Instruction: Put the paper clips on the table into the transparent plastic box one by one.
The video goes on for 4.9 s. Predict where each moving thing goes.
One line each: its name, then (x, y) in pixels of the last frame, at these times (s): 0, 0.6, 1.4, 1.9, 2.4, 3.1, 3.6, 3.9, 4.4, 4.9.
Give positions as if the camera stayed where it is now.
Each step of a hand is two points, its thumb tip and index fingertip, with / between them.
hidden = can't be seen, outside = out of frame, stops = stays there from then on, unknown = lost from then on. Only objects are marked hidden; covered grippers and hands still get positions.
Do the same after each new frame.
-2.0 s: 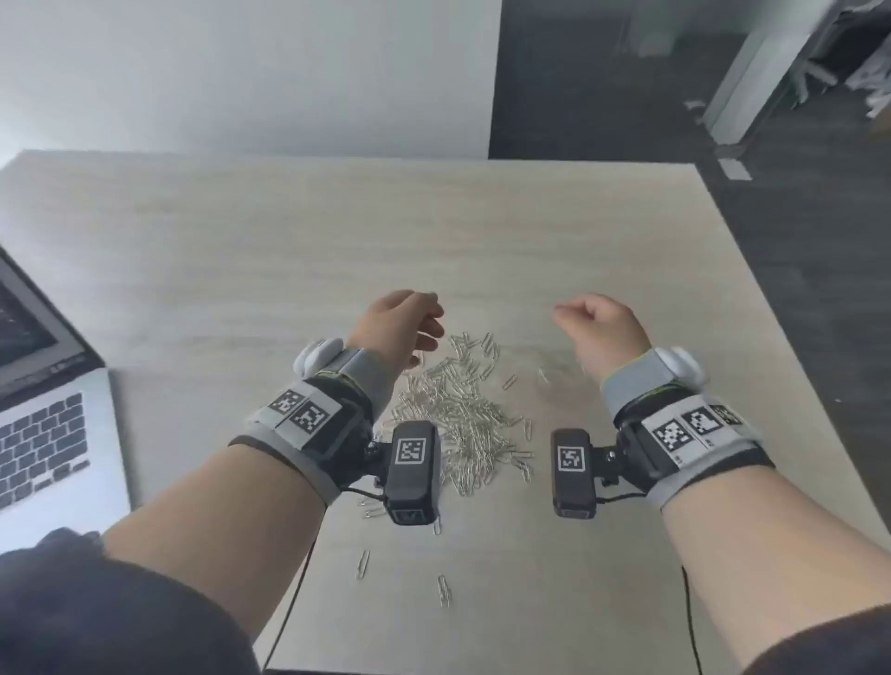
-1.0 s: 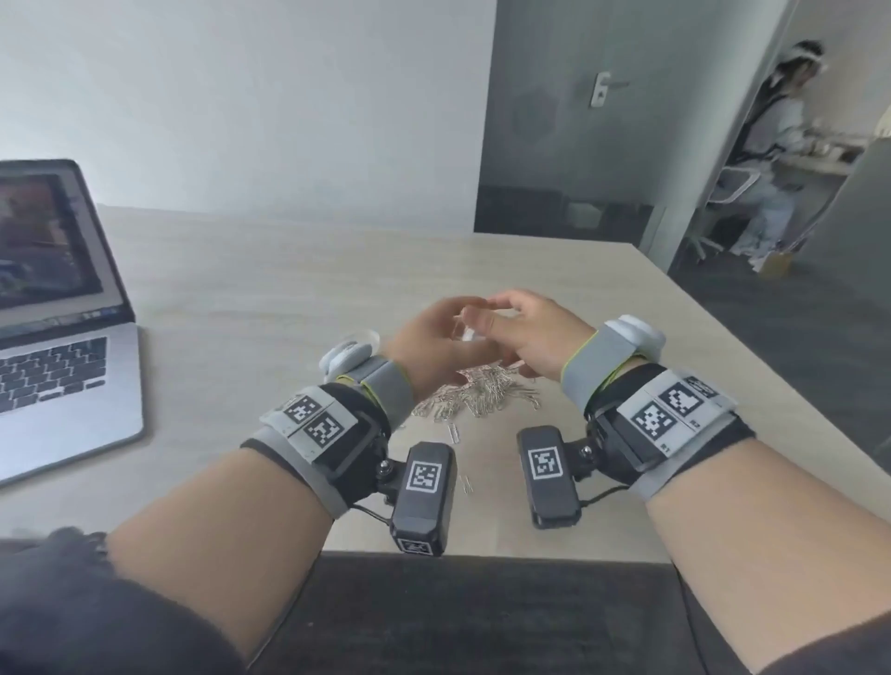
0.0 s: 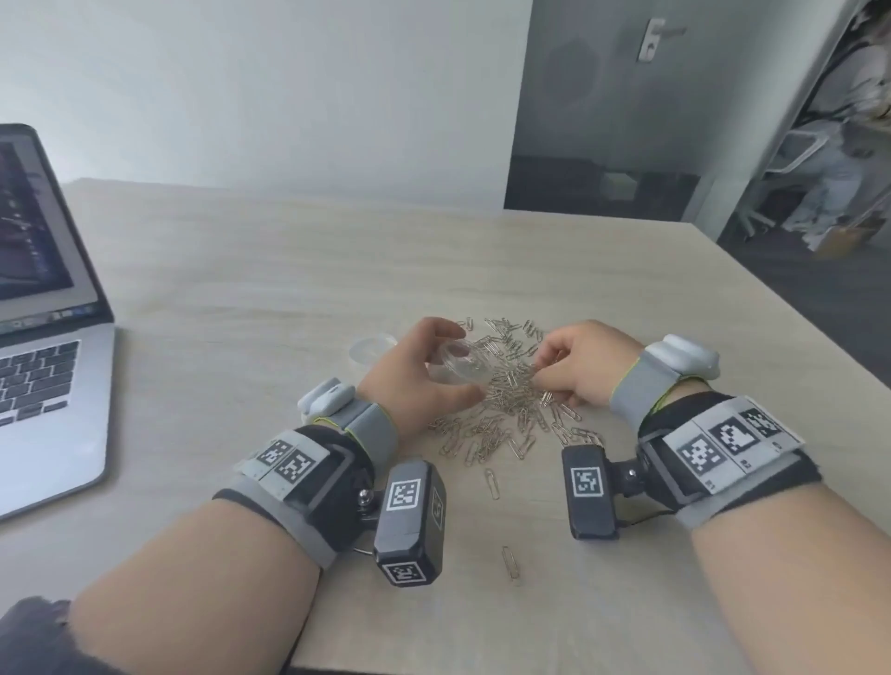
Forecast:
transparent round plastic box: (459, 363) (464, 367) (459, 363) (462, 366) (473, 380) (454, 355) (453, 351) (447, 345) (429, 335) (410, 324)
small pinch of silver paper clips: (535, 370) (473, 332) hidden hidden hidden hidden hidden hidden hidden hidden
small pinch of silver paper clips: hidden hidden hidden (517, 366) (478, 348) hidden hidden hidden hidden hidden
left hand: (488, 389)/(469, 336) (482, 399)/(464, 343) (482, 391)/(461, 334) (484, 396)/(467, 336) (499, 411)/(486, 342) (483, 376)/(459, 326) (479, 371)/(455, 324) (474, 363)/(451, 318) (454, 343)/(429, 307) (427, 330)/(407, 302)
right hand: (542, 384)/(539, 378) (474, 341)/(475, 329) (494, 414)/(483, 381) (518, 371)/(511, 369) (475, 353)/(470, 345) (539, 333)/(537, 318) (485, 366)/(500, 319) (472, 369)/(476, 329) (486, 358)/(474, 338) (459, 339)/(463, 310)

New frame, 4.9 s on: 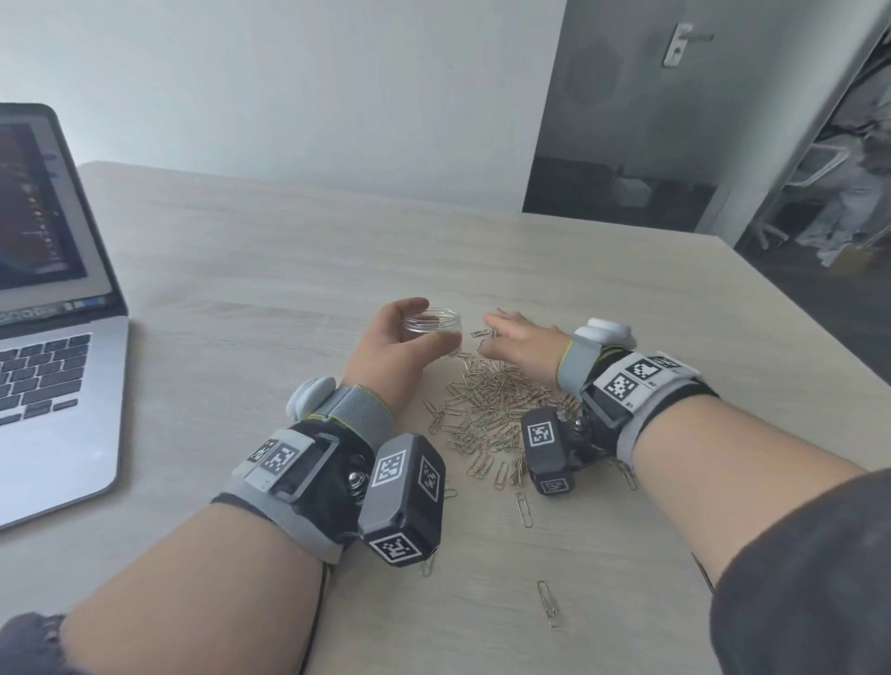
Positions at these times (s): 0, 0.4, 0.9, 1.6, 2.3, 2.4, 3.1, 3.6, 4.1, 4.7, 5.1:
transparent round plastic box: (433, 327) (427, 326) (443, 335) (458, 357) (461, 361) (463, 361) (471, 371) (499, 395) (490, 398) (491, 390) (477, 366)
bunch of silver paper clips: hidden hidden hidden (504, 409) (515, 404) (517, 402) (525, 374) (507, 353) (503, 383) (497, 386) hidden
left hand: (449, 334)/(428, 302) (456, 329)/(425, 297) (475, 343)/(446, 307) (486, 374)/(460, 328) (485, 378)/(466, 329) (483, 376)/(466, 328) (492, 394)/(479, 337) (523, 430)/(512, 367) (519, 433)/(510, 374) (526, 424)/(506, 365) (511, 392)/(478, 337)
right hand: (479, 344)/(482, 313) (482, 414)/(458, 374) (484, 442)/(464, 389) (492, 433)/(479, 410) (508, 417)/(490, 406) (515, 415)/(497, 405) (529, 385)/(521, 373) (515, 365)/(509, 354) (502, 391)/(492, 382) (504, 377)/(496, 371) (562, 421)/(567, 387)

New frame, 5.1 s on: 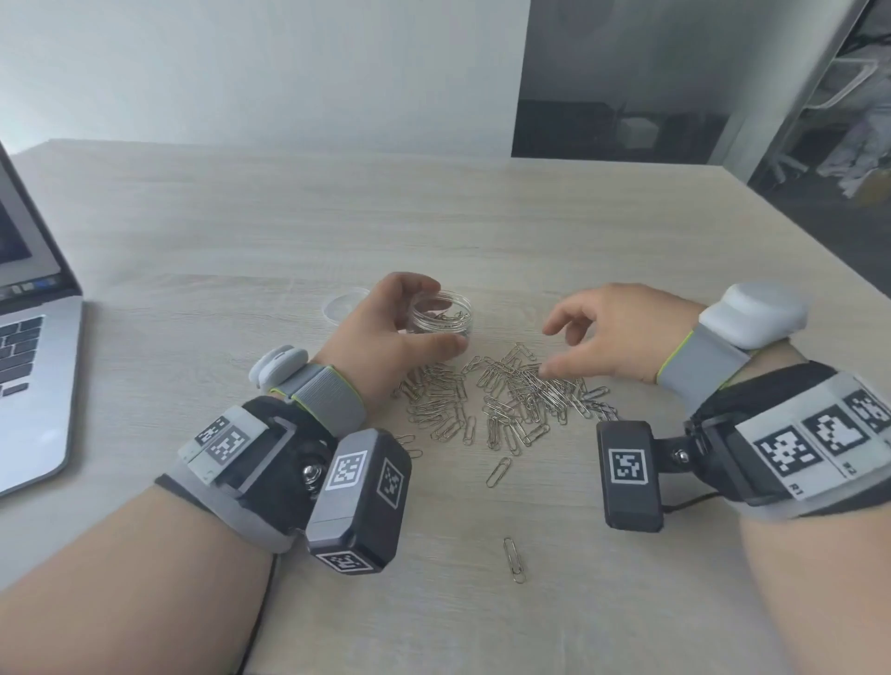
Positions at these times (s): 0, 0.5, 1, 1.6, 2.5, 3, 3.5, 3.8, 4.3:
transparent round plastic box: (439, 319) (443, 323) (446, 327) (463, 341) (454, 332) (431, 309) (425, 319) (425, 325) (424, 327)
bunch of silver paper clips: hidden (527, 375) (530, 354) (507, 287) (451, 328) hidden hidden hidden hidden
left hand: (474, 343)/(442, 288) (481, 347)/(450, 291) (484, 352)/(455, 294) (492, 378)/(472, 312) (488, 361)/(464, 302) (468, 330)/(434, 280) (461, 343)/(436, 288) (457, 353)/(433, 292) (455, 354)/(431, 295)
right hand: (535, 372)/(542, 336) (509, 403)/(511, 371) (526, 368)/(512, 363) (492, 299)/(485, 296) (460, 293)/(452, 293) (525, 340)/(491, 326) (648, 355)/(617, 332) (608, 385)/(570, 361) (551, 435)/(544, 410)

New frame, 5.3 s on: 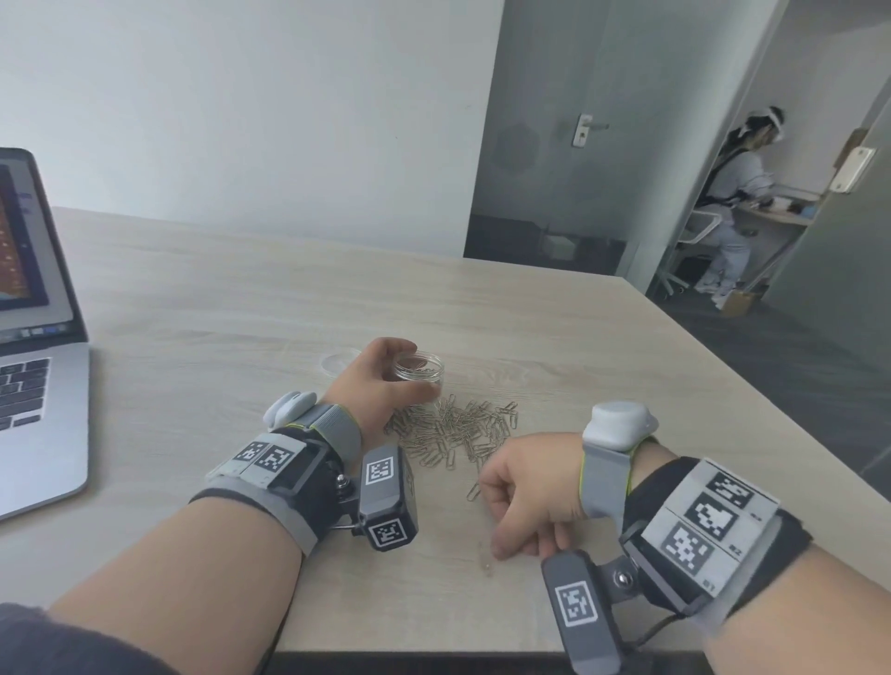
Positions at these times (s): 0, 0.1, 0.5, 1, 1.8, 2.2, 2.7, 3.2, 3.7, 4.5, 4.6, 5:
transparent round plastic box: (418, 372) (415, 371) (413, 371) (404, 364) (396, 367) (398, 369) (403, 364) (402, 363) (401, 361) (421, 385) stops
bunch of silver paper clips: hidden hidden hidden hidden hidden hidden hidden (430, 415) (451, 406) (426, 377) hidden hidden
single silver paper clip: (486, 560) (486, 560) (455, 564) hidden hidden hidden hidden hidden hidden hidden hidden hidden
left hand: (443, 392)/(419, 351) (440, 394)/(418, 351) (436, 389)/(416, 348) (426, 383)/(405, 344) (416, 375)/(398, 344) (419, 378)/(401, 344) (424, 372)/(405, 340) (420, 368)/(402, 341) (427, 379)/(404, 338) (443, 414)/(434, 367) (444, 407)/(430, 358) (445, 397)/(428, 353)
right hand: (490, 552)/(504, 526) (478, 539)/(498, 515) (456, 555)/(489, 513) (462, 472)/(488, 463) (380, 489)/(401, 468) (434, 422)/(452, 415) (423, 472)/(414, 399) (416, 432)/(404, 418) (447, 410)/(427, 415) (432, 378)/(420, 358) (444, 366)/(441, 352) (468, 459)/(463, 398)

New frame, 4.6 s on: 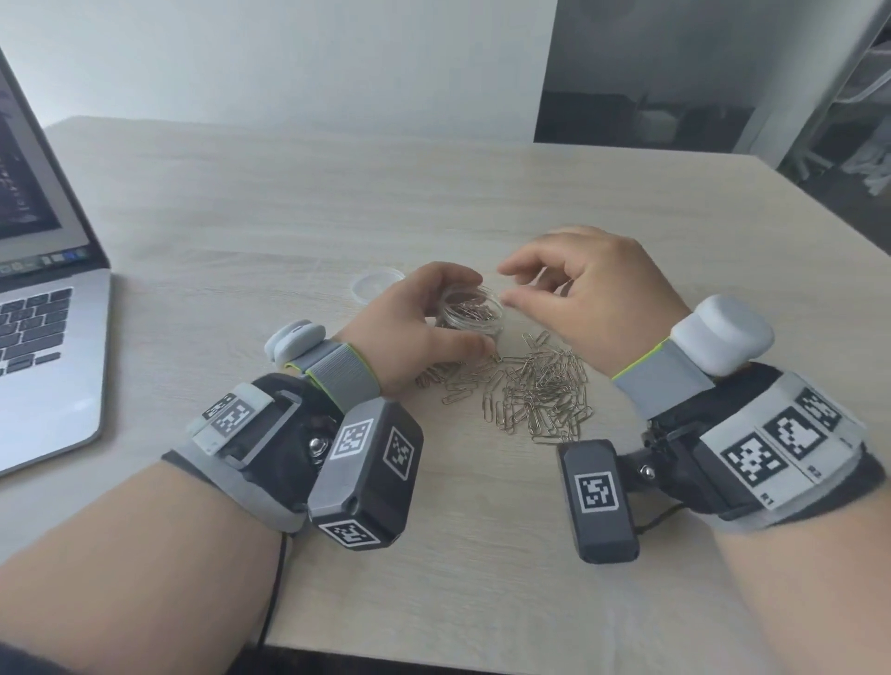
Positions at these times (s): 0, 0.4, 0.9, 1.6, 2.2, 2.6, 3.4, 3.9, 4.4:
transparent round plastic box: (469, 316) (468, 312) (471, 315) (471, 318) (480, 329) (481, 330) (447, 286) stops
bunch of silver paper clips: hidden hidden (538, 364) (555, 319) (510, 314) (485, 324) hidden hidden hidden
left hand: (500, 350)/(483, 282) (501, 336)/(481, 274) (504, 340)/(485, 279) (502, 349)/(486, 284) (510, 372)/(502, 304) (513, 369)/(500, 302) (481, 307)/(452, 255) (477, 306)/(452, 257) (485, 310)/(456, 258)
right hand: (501, 295)/(497, 275) (530, 418)/(526, 332) (526, 376)/(516, 362) (553, 327)/(540, 323) (502, 323)/(495, 317) (501, 317)/(482, 294) (543, 314)/(519, 303) (477, 430)/(476, 351) (490, 392)/(486, 355)

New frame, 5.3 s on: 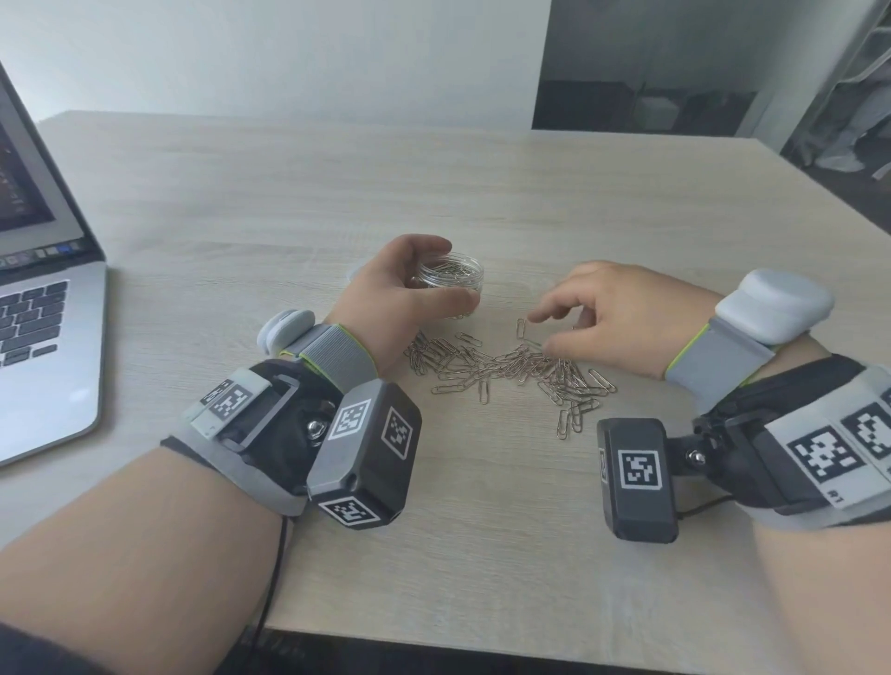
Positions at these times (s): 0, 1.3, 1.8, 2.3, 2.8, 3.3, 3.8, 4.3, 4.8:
transparent round plastic box: (448, 280) (465, 298) (486, 313) (467, 297) (469, 296) (473, 301) stops
bunch of silver paper clips: hidden (522, 279) (489, 301) hidden hidden hidden hidden hidden hidden
bunch of silver paper clips: hidden hidden hidden hidden hidden (543, 376) (542, 355) (522, 275) (471, 288)
left hand: (479, 298)/(455, 248) (497, 322)/(479, 262) (510, 347)/(499, 282) (498, 319)/(479, 264) (500, 320)/(480, 263) (498, 319)/(482, 262) (503, 323)/(482, 264) (511, 339)/(494, 269) (508, 341)/(494, 275)
right hand: (538, 346)/(522, 320) (532, 288)/(530, 288) (503, 288)/(501, 277) (589, 324)/(561, 330) (589, 422)/(579, 348) (535, 400)/(543, 359) (540, 369)/(529, 362) (520, 272)/(515, 274) (470, 253)/(473, 262)

